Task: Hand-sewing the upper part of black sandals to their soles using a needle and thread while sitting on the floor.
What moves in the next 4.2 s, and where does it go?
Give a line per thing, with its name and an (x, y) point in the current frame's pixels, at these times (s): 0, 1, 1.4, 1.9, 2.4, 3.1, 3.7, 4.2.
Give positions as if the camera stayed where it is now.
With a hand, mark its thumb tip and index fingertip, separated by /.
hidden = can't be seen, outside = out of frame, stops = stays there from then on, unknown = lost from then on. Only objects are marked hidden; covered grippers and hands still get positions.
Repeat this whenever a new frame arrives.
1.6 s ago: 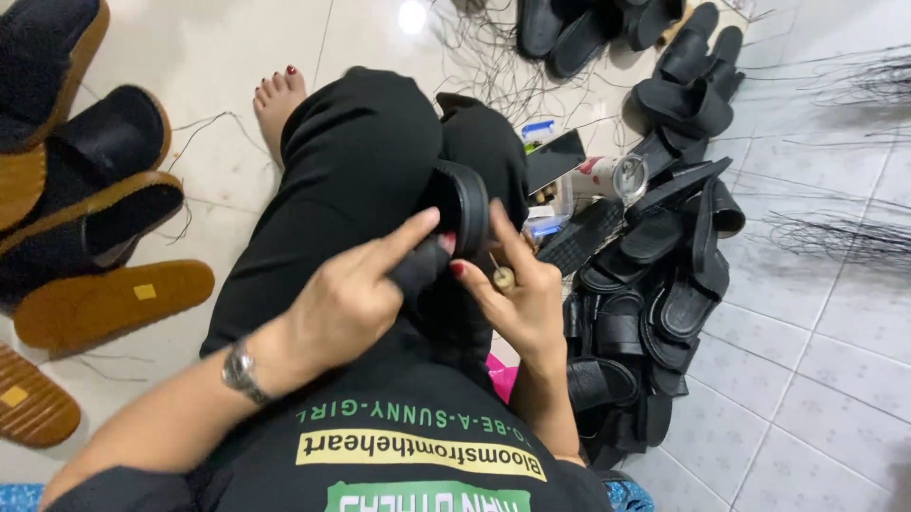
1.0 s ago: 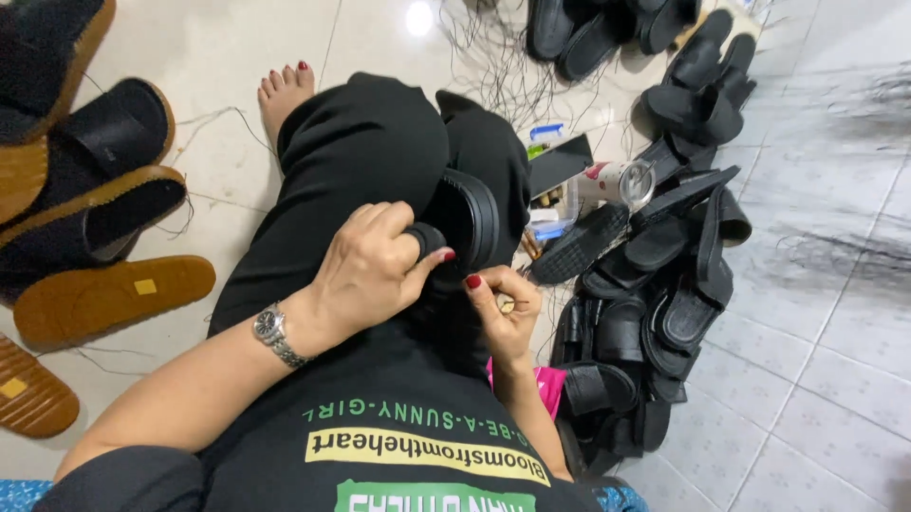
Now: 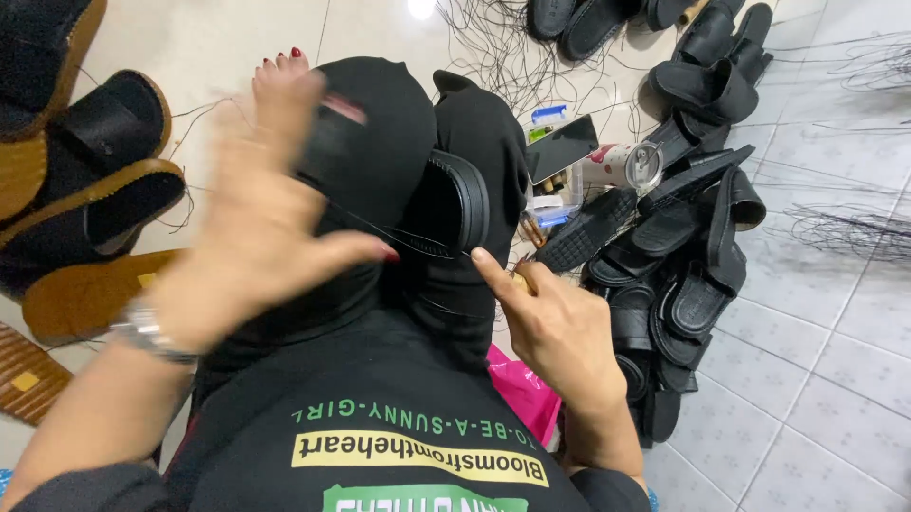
black slide sandal: (458, 205) (468, 222) (457, 206) (457, 206) (455, 201) (469, 221) (454, 211) (454, 211)
wooden-handled sewing awl: (518, 282) (492, 284) (471, 272) (466, 267) (513, 322) (539, 297) (764, 363) (492, 300)
black sewing thread: (416, 247) (445, 266) (413, 242) (442, 270) (459, 283) (469, 282) (403, 245) hidden
left hand: (373, 238)/(314, 179) (443, 269)/(429, 226) (417, 272)/(384, 267) (427, 268)/(429, 249) (426, 260)/(438, 228) (427, 273)/(429, 256) (70, 109)/(43, 139) (426, 317)/(389, 330)
right hand: (511, 288)/(482, 248) (497, 300)/(475, 266) (485, 297)/(473, 262) (478, 285)/(469, 262) (482, 323)/(482, 299) (508, 296)/(508, 301) (751, 322)/(772, 343) (453, 286)/(459, 279)

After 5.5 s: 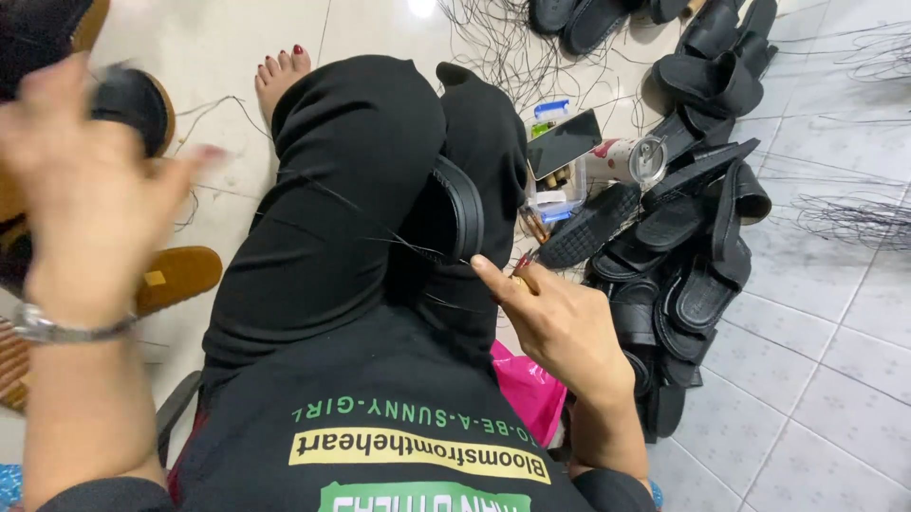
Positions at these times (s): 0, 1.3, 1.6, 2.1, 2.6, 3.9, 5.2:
black slide sandal: (455, 209) (455, 221) (454, 212) (454, 212) (444, 224) (447, 210) (447, 210)
wooden-handled sewing awl: (515, 282) (468, 269) (476, 270) (465, 278) (522, 348) (790, 386) (505, 288)
black sewing thread: (403, 243) (439, 260) (430, 251) (438, 280) (464, 302) (404, 244) (386, 244)
left hand: (204, 161)/(119, 123) (441, 257)/(422, 220) (422, 256)/(402, 248) (420, 273)/(427, 258) (419, 274)/(428, 242) (84, 119)/(54, 151) (136, 180)/(136, 203)
right hand: (505, 294)/(479, 256) (486, 293)/(464, 261) (485, 299)/(476, 268) (480, 291)/(468, 273) (516, 355)/(498, 310) (795, 372)/(794, 345) (495, 319)/(472, 278)

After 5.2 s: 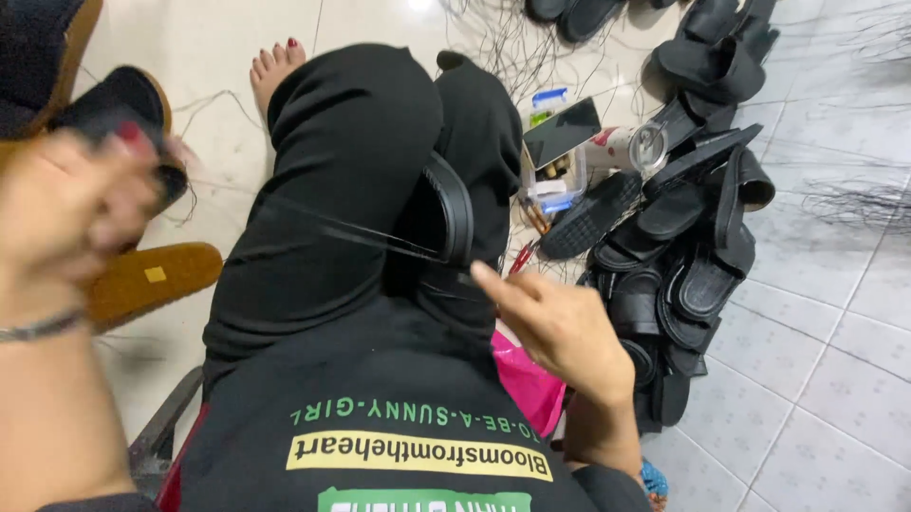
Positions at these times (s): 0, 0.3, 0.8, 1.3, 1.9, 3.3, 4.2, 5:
black slide sandal: (447, 208) (447, 208) (470, 219) (463, 230) (450, 216) (440, 224) stops
wooden-handled sewing awl: (507, 287) (510, 280) (513, 285) (476, 277) (463, 283) (506, 324) (764, 348) (478, 322)
black sewing thread: (384, 240) (408, 251) (455, 271) (441, 292) (408, 254) (448, 307) (386, 260) (419, 295)
left hand: (124, 176)/(125, 200) (348, 220)/(258, 96) (452, 269)/(428, 233) (449, 275)/(421, 244) (392, 281)/(390, 263) (426, 288)/(428, 252) (185, 193)/(171, 190) (408, 240)/(405, 258)
right hand: (496, 318)/(473, 277) (501, 293)/(474, 254) (512, 302)/(482, 257) (504, 304)/(477, 274) (471, 300)/(467, 280) (478, 325)/(479, 327) (735, 299)/(768, 299) (431, 309)/(433, 316)

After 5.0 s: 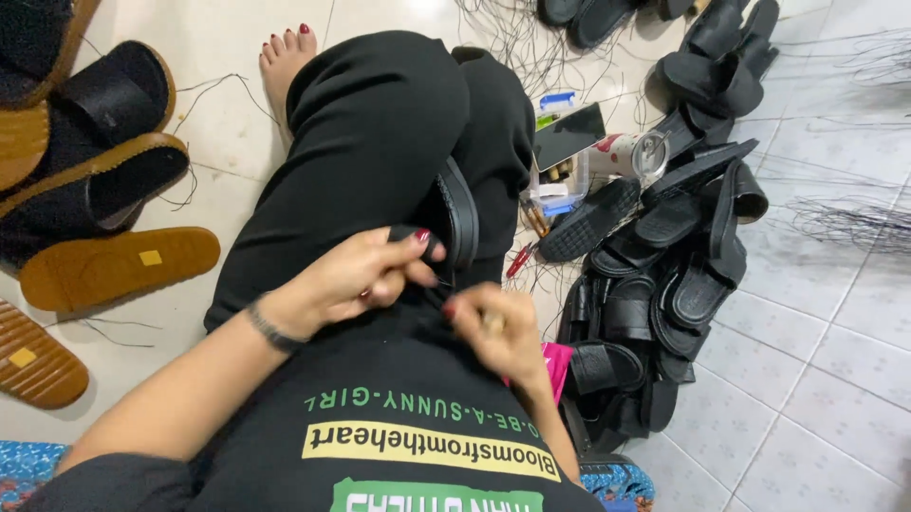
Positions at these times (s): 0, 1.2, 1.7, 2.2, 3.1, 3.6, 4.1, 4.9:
black slide sandal: (455, 213) (479, 218) (473, 232) (466, 211) (458, 218) stops
wooden-handled sewing awl: (491, 321) (521, 297) (485, 284) (474, 277) (541, 354) (520, 339) (514, 327) (503, 340)
black sewing thread: (433, 290) (466, 270) hidden hidden (475, 304) (459, 310) (457, 302) (428, 289)
left hand: (425, 234)/(420, 252) (456, 273)/(450, 230) (454, 283)/(438, 245) (439, 288)/(410, 263) (424, 283)/(442, 253) (435, 285)/(439, 252) (419, 293)/(417, 289) (401, 321)/(401, 318)
right hand: (444, 305)/(446, 312) (513, 323)/(492, 258) (512, 315)/(487, 283) (495, 314)/(478, 282) (532, 370)/(516, 320) (471, 338)/(477, 333) (481, 338)/(489, 332) (448, 341)/(456, 333)

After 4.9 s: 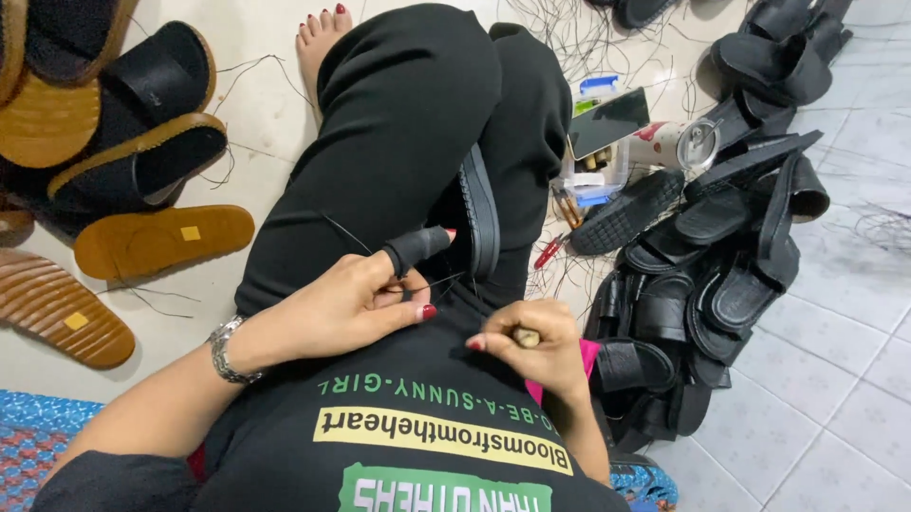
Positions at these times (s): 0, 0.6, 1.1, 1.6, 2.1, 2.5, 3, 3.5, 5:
wooden-handled sewing awl: (524, 337) (826, 367) (513, 317) (519, 301) (526, 283) (531, 304) (492, 283) (466, 265) (528, 343)
black sewing thread: (448, 282) (421, 246) (458, 290) (447, 273) (437, 256) (476, 268) hidden hidden (473, 306)
left hand: (421, 313)/(420, 310) (225, 161)/(221, 125) (447, 248)/(415, 260) (407, 249)/(430, 270) (391, 231)/(346, 162) (467, 274)/(455, 238) (470, 284)/(440, 247) (459, 273)/(427, 234) (442, 282)/(452, 244)
right hand: (468, 335)/(476, 327) (794, 325)/(842, 323) (477, 293)/(475, 306) (466, 385)/(443, 350) (522, 300)/(493, 258) (532, 323)/(506, 261) (522, 311)/(492, 280) (489, 285)/(470, 265) (488, 344)/(490, 339)

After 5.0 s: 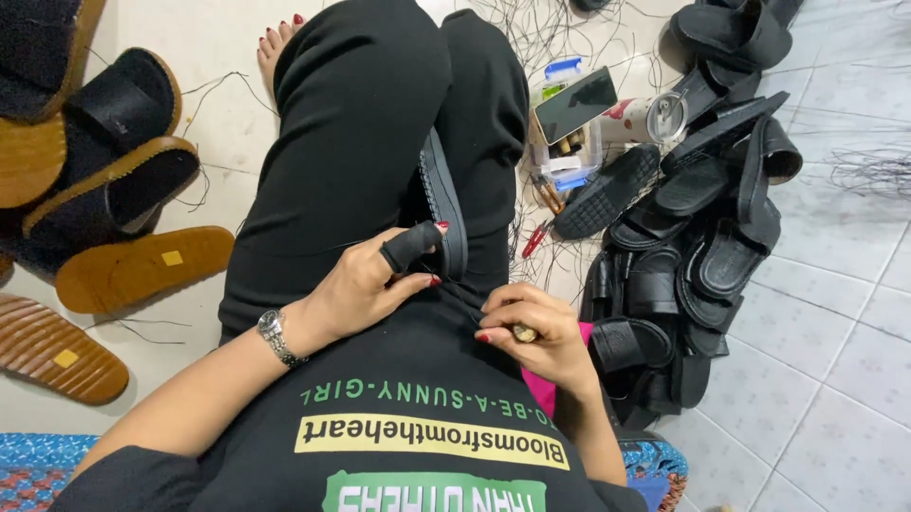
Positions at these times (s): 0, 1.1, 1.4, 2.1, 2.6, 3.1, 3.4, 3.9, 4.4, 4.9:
black slide sandal: (444, 203) (437, 202) (447, 193) (455, 124) (455, 124) (455, 124) (462, 115) (462, 114) (451, 126) (454, 122)
wooden-handled sewing awl: (521, 331) (792, 314) (698, 304) (505, 284) (495, 281) (515, 273) (517, 271) (500, 263) (471, 267) (467, 257)
black sewing thread: (461, 299) (378, 242) (345, 236) hidden hidden (398, 237) (446, 254) hidden hidden hidden
left hand: (428, 277)/(433, 238) (156, 149)/(120, 181) (442, 291)/(387, 280) (437, 236)/(393, 255) (427, 206)/(421, 225) (175, 133)/(97, 112) (444, 264)/(450, 183) (466, 244)/(458, 190) (451, 264)/(426, 224) (450, 258)/(430, 206)
right hand: (480, 336)/(482, 330) (771, 281)/(793, 285) (475, 217)/(494, 182) (470, 267)/(469, 274) (454, 270)/(454, 276) (508, 289)/(481, 247) (517, 291)/(485, 244) (504, 281)/(474, 243) (492, 290)/(469, 265) (475, 282)/(464, 259)

